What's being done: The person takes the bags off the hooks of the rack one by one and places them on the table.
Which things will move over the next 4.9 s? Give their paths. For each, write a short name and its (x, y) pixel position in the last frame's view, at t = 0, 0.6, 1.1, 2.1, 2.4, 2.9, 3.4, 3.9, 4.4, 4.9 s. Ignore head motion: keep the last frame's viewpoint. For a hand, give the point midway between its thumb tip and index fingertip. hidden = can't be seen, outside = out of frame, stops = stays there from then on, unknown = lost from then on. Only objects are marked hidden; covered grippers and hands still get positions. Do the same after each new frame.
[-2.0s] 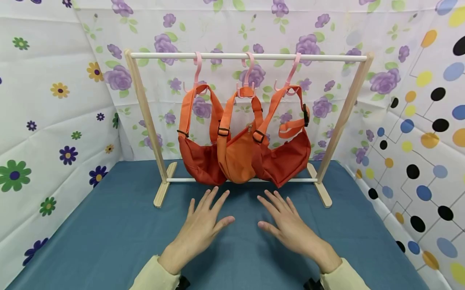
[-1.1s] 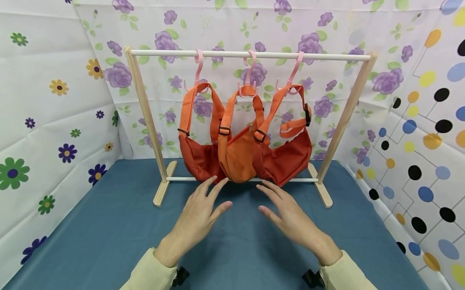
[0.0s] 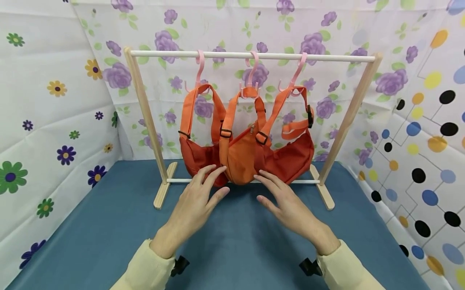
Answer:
right hand: (251, 187) (248, 185) (246, 181) (242, 168) (240, 165) (241, 146) (239, 132) (236, 109) (227, 86) (216, 67)

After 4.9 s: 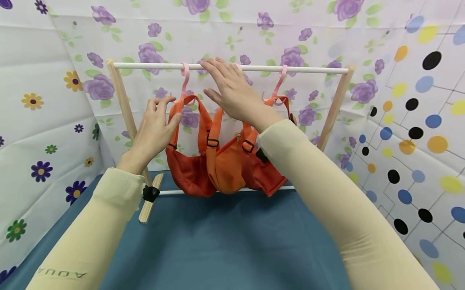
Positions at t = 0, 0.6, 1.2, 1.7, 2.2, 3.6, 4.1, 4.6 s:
dark red-orange sling bag: (190, 172) (190, 172) (190, 172) (185, 170) (186, 169) (180, 168) (178, 171) (178, 176)
left hand: (179, 105) (180, 106) (179, 108) (180, 109) (180, 109) (179, 95) (177, 95) (174, 95)
right hand: (201, 78) (186, 71) (177, 74) stops

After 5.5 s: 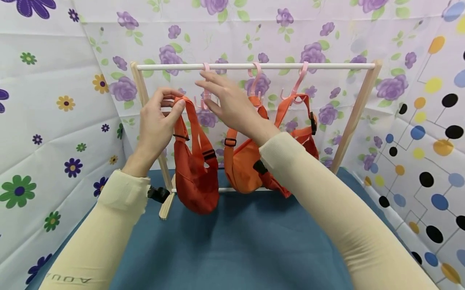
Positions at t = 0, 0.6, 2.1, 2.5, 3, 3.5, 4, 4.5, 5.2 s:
dark red-orange sling bag: (195, 184) (189, 190) (171, 207) (159, 218) (148, 226) (153, 230) (154, 234) stops
left hand: (183, 98) (175, 104) (149, 106) (132, 122) (106, 148) (110, 172) (122, 199) (124, 217) (118, 207)
right hand: (198, 93) (198, 141) (195, 185) (198, 190) (200, 189) (205, 186) (206, 185) (207, 185) (206, 191)

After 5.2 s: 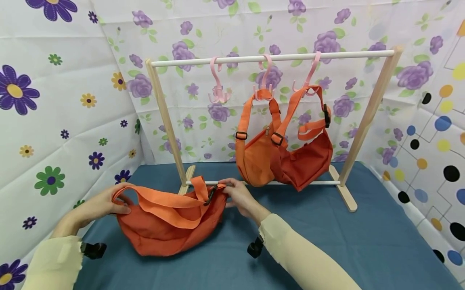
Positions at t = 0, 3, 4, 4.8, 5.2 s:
dark red-orange sling bag: (168, 226) (148, 245) (135, 245) stops
left hand: (136, 197) (116, 201) (182, 172) (213, 165) (219, 160)
right hand: (218, 185) (198, 213) (233, 205) (253, 189) (260, 177)

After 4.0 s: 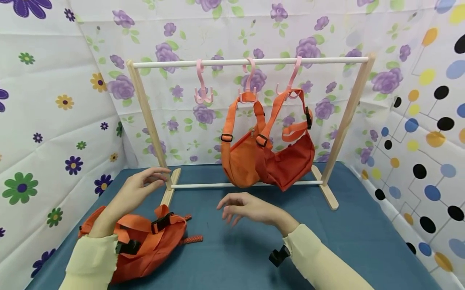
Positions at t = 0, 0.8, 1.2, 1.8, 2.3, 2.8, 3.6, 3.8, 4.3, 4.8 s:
left hand: (167, 175) (199, 167) (204, 162) (213, 151) (214, 139) (214, 133) (221, 125) (222, 124) (224, 123) (227, 124)
right hand: (219, 207) (239, 191) (246, 178) (260, 157) (269, 133) (272, 113) (265, 86) (260, 86) (251, 74) (241, 64)

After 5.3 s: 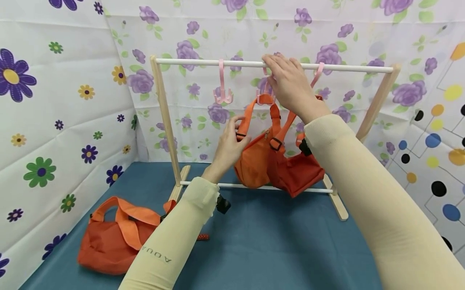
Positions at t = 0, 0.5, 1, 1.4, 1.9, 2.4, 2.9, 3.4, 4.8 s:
light orange sling bag: (254, 163) (252, 165) (253, 165) (254, 165) (255, 165) (255, 170) (256, 167) (259, 165) (243, 182)
left hand: (245, 127) (243, 127) (236, 122) (239, 106) (252, 96) (262, 96) (264, 94) (265, 89) (252, 106)

